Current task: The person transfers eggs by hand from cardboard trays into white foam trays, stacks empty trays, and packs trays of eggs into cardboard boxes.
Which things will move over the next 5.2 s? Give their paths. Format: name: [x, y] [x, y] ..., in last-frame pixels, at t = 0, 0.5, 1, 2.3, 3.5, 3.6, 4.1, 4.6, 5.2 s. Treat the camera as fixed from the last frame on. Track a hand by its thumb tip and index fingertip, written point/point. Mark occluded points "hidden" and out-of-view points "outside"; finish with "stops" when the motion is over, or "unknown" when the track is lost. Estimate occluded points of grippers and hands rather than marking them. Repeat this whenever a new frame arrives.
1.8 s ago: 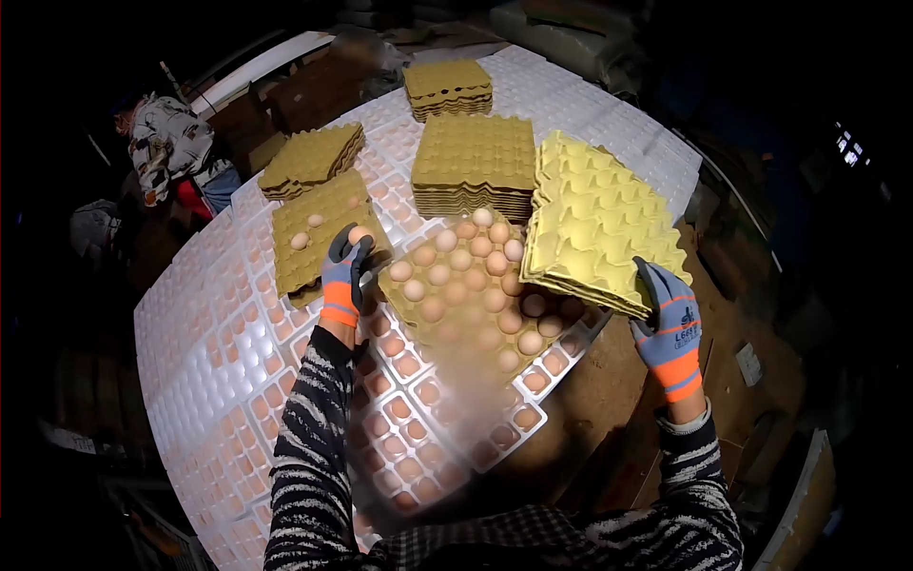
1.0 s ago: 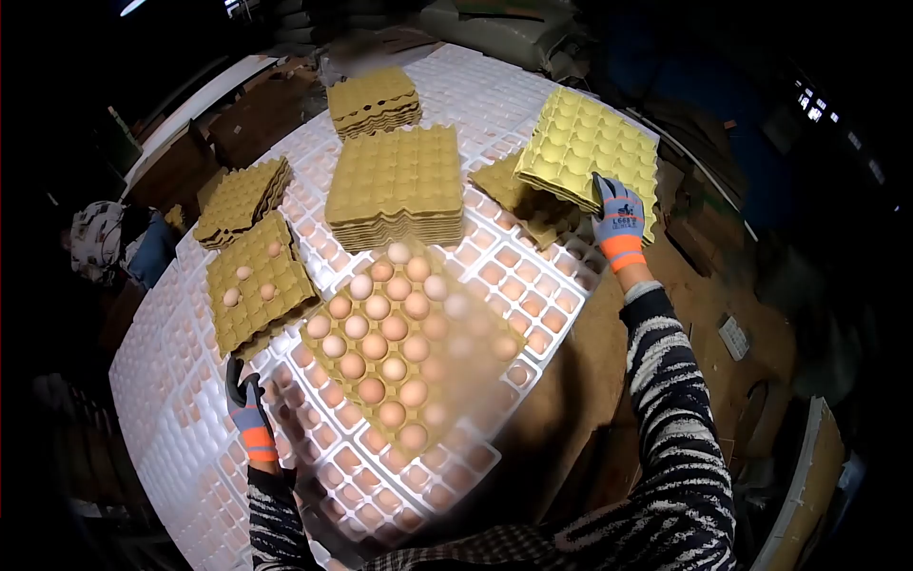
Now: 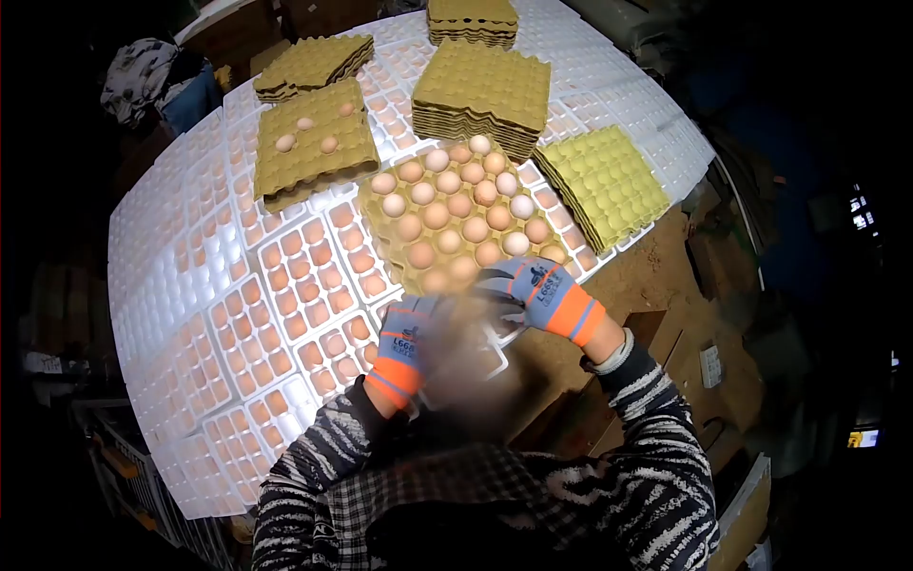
handful of eggs: [438, 276] [418, 282] [402, 252] [299, 466] hidden hidden hidden hidden hidden
handful of eggs: [488, 253] [472, 265] [459, 226] [314, 436] hidden hidden hidden hidden hidden
handful of eggs: hidden hidden hidden hidden [383, 193] [382, 191] [381, 183] [408, 164] [245, 320]
handful of eggs: hidden hidden hidden hidden [428, 196] [430, 210] [422, 167] [474, 178] [281, 355]
left hand: [453, 337]/[451, 303] [434, 305]/[421, 272] [420, 272]/[411, 240] [311, 485]/[310, 464] [403, 229]/[387, 195] [405, 218]/[394, 189] [390, 198]/[377, 174] [419, 182]/[410, 160] [249, 326]/[238, 305]
right hand: [499, 316]/[479, 288] [470, 292]/[455, 271] [454, 236]/[453, 231] [311, 447]/[295, 439] [437, 230]/[429, 217] [434, 224]/[429, 211] [418, 185]/[417, 176] [466, 186]/[448, 175] [276, 353]/[264, 342]

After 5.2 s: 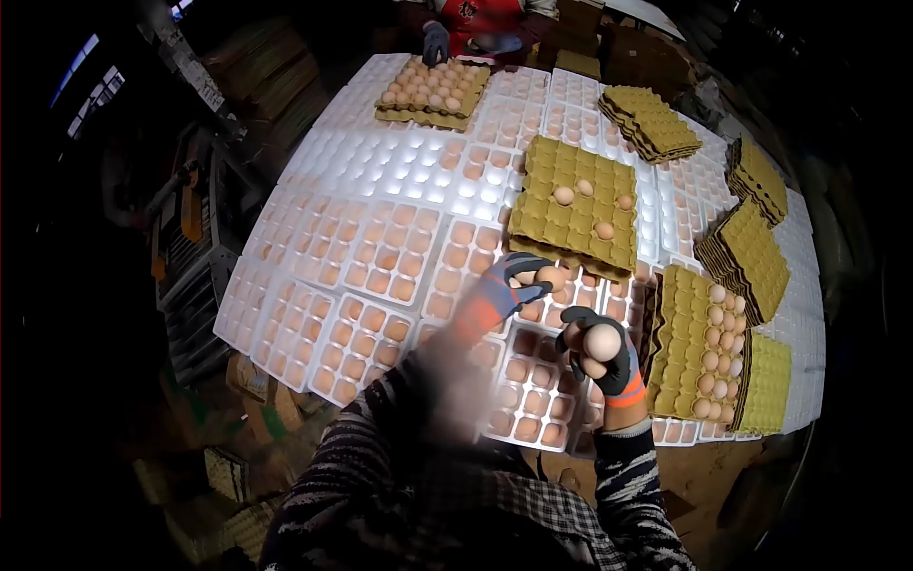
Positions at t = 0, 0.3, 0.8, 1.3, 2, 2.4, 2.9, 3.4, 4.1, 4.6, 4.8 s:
handful of eggs: [541, 278] [364, 242] [380, 167] [421, 159] hidden hidden hidden hidden hidden hidden hidden
handful of eggs: [596, 347] [430, 223] [425, 174] [435, 164] hidden hidden hidden hidden hidden hidden hidden
handful of eggs: hidden hidden hidden hidden hidden [736, 300] [750, 306] [746, 300] [616, 296] [445, 189] [450, 168]
handful of eggs: hidden hidden hidden hidden [737, 314] [772, 334] [749, 331] [771, 317] [676, 269] [490, 186] [489, 181]
left hand: [544, 288]/[542, 261] [369, 249]/[364, 231] [391, 177]/[394, 162] [424, 166]/[428, 153] [507, 187]/[509, 157] [705, 294]/[717, 270] [731, 305]/[748, 298] [738, 312]/[745, 291] [615, 319]/[620, 284] [456, 203]/[459, 185] [465, 176]/[460, 156]
right hand: [599, 344]/[580, 322] [429, 231]/[436, 214] [417, 187]/[416, 188] [425, 180]/[426, 161] [721, 325]/[739, 312] [778, 332]/[769, 329] [748, 330]/[749, 326] [767, 320]/[771, 302] [672, 286]/[680, 252] [483, 194]/[482, 191] [479, 187]/[482, 183]

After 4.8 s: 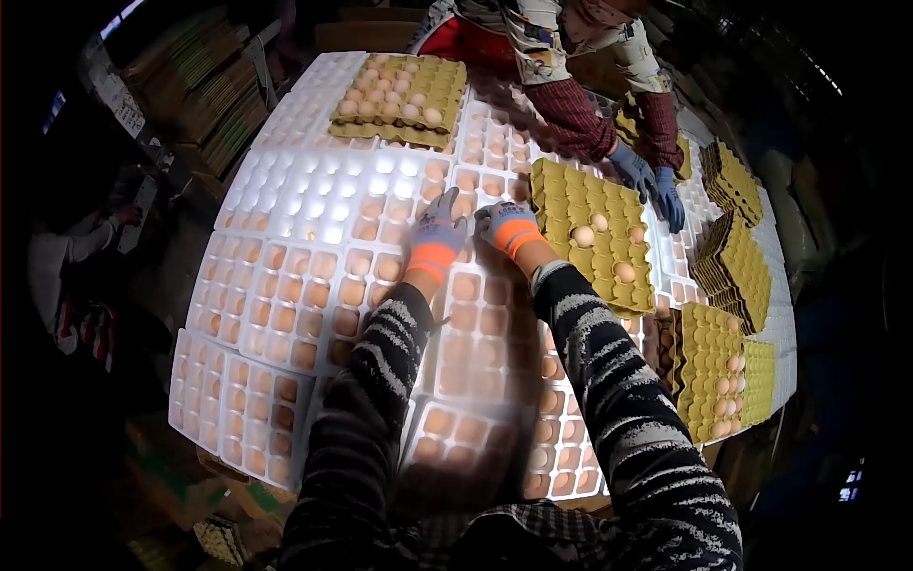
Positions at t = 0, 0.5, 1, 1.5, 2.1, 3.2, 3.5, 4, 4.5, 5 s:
handful of eggs: [449, 208] [352, 198] hidden hidden hidden hidden hidden hidden hidden hidden
handful of eggs: hidden hidden hidden [735, 363] [735, 363] [742, 345] [755, 360] [297, 300] [267, 209] [274, 190]
handful of eggs: hidden hidden hidden [752, 403] [750, 398] [756, 394] [760, 431] [366, 312] [304, 201] hidden
left hand: [466, 217]/[455, 189] [364, 206]/[358, 182] [355, 390]/[351, 362] [413, 457]/[407, 427] [728, 402]/[741, 377] [738, 369]/[736, 352] [749, 380]/[758, 355] [307, 312]/[294, 288] [281, 219]/[280, 199] [278, 193]/[276, 176]
right hand: [479, 226]/[480, 219] [473, 204]/[469, 186] [481, 475]/[460, 457] [554, 469]/[548, 451] [733, 410]/[739, 399] [750, 402]/[759, 385] [749, 436]/[756, 416] [376, 325]/[368, 288] [307, 216]/[301, 201] [324, 227]/[315, 208]

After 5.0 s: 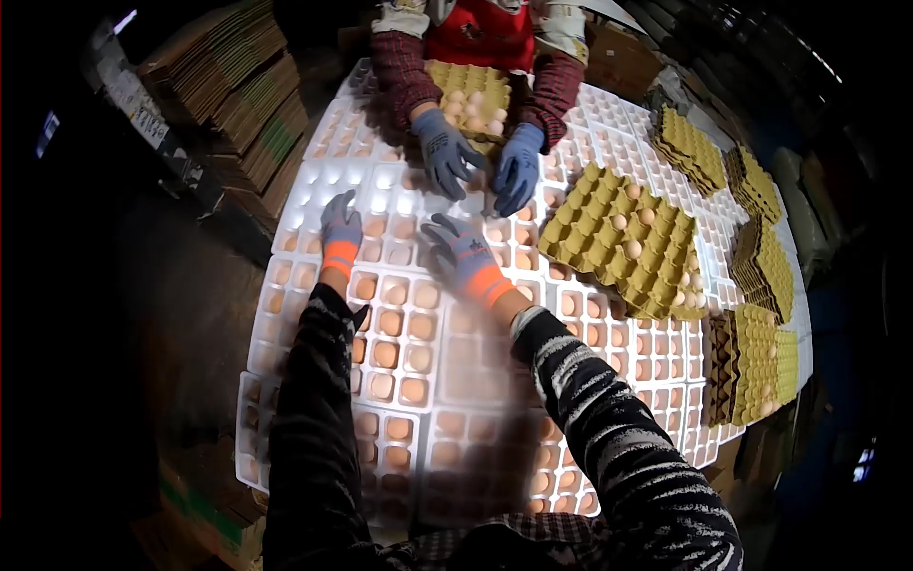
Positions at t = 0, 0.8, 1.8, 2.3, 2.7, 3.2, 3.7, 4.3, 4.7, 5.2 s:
cardboard tray with four eggs: [619, 238] [619, 235] [678, 259] [658, 290] [571, 342] [510, 340] [476, 401] [543, 365] [565, 344] [565, 344]
cardboard tray of speckled eggs: [688, 287] [688, 270] [676, 272] [665, 305] [584, 356] [587, 359] [587, 359] [587, 359] hidden hidden
left hand: [353, 212]/[349, 192] [597, 283]/[583, 265] [638, 256]/[623, 240] [621, 309]/[603, 289] [518, 392]/[501, 370] [421, 449]/[408, 401] [414, 511]/[392, 461] [462, 376]/[446, 343] [552, 243]/[568, 211] [766, 426]/[775, 404]
right hand: [438, 254]/[426, 233] [710, 290]/[722, 279] [708, 269]/[700, 262] [701, 309]/[691, 299] [617, 359]/[613, 330] [650, 338]/[649, 311] [602, 326]/[593, 301] [640, 432]/[634, 389] [596, 475]/[594, 438] [776, 418]/[780, 404]

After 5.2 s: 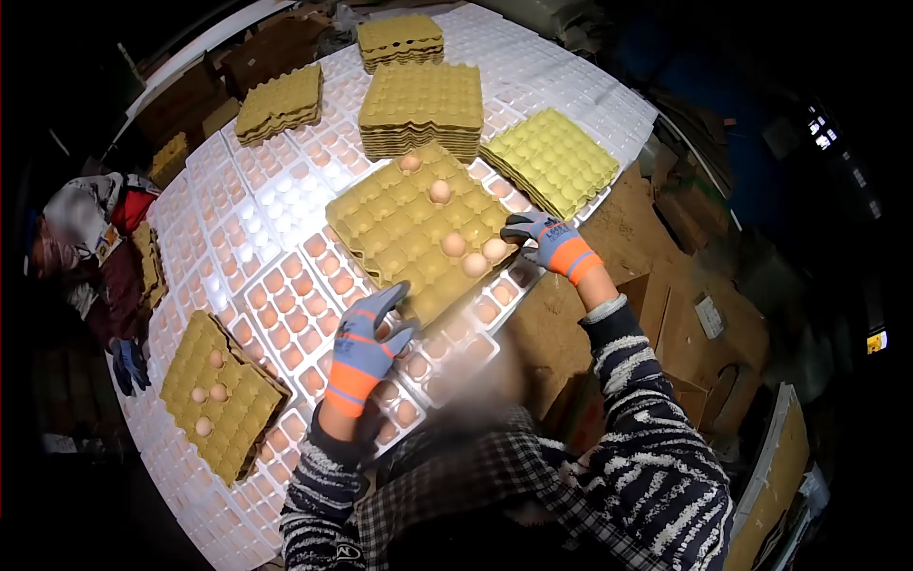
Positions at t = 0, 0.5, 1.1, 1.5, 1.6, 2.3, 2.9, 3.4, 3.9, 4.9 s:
handful of eggs: [475, 264] [423, 255] [426, 243] [301, 299] [289, 297] [210, 288] [209, 276] hidden hidden hidden
handful of eggs: [501, 247] [500, 232] [411, 149] [372, 138] [313, 163] [233, 232] hidden hidden hidden hidden
brown egg: [439, 190] [439, 190] [439, 190] [439, 190] [439, 190] [439, 190] [439, 190] [445, 182] [539, 337] hidden
left hand: [410, 326]/[402, 287] [431, 250]/[427, 227] [438, 245]/[426, 225] [298, 305]/[290, 285] [287, 302]/[271, 288] [213, 288]/[215, 287] [218, 275]/[207, 266] [343, 282]/[320, 252] [361, 349]/[350, 340] [361, 363]/[358, 349]
right hand: [524, 251]/[508, 232] [503, 254]/[488, 240] [425, 164]/[404, 149] [375, 134]/[365, 133] [316, 161]/[307, 163] [231, 242]/[231, 236] [326, 162]/[317, 156] [442, 187]/[451, 169] [539, 343]/[538, 337] [409, 372]/[414, 364]

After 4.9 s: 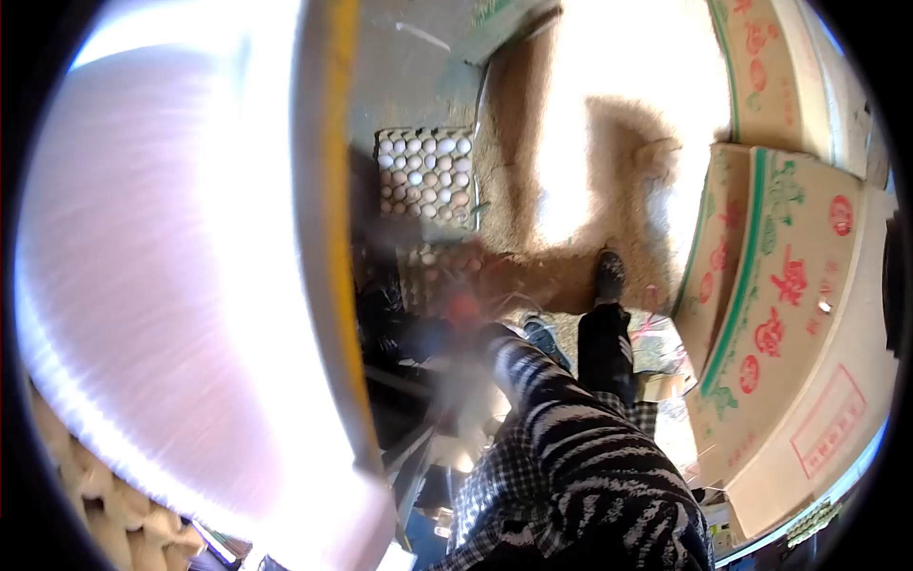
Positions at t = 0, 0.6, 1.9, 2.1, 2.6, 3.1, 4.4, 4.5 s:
handful of eggs: hidden hidden [161, 531] [142, 493] [127, 473] [120, 378] [89, 467] [77, 475]
handful of eggs: hidden hidden hidden [91, 458] [81, 438] [92, 318] hidden hidden
left hand: [275, 475]/[255, 465] [248, 504]/[190, 479] [157, 531]/[126, 508] [151, 504]/[127, 475] [122, 466]/[105, 452] [120, 373]/[111, 367] [85, 471]/[81, 448] unknown

